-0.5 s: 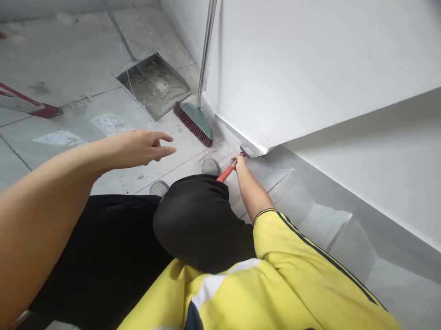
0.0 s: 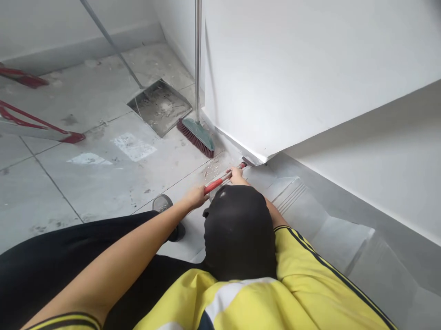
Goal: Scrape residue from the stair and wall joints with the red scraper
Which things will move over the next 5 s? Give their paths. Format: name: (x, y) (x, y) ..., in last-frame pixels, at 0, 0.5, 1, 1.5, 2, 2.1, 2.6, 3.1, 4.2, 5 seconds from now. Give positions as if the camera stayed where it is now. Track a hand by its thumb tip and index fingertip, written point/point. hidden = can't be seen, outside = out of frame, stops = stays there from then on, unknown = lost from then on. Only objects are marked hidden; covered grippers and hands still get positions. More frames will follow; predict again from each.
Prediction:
left hand: (213, 197)/(210, 192) (217, 182)/(214, 187) (214, 193)/(212, 190) (217, 192)/(214, 190) (217, 195)/(214, 191) (217, 195)/(214, 192) (216, 193)/(214, 188) (215, 194)/(213, 187) (216, 195)/(215, 187) (214, 202)/(213, 193)

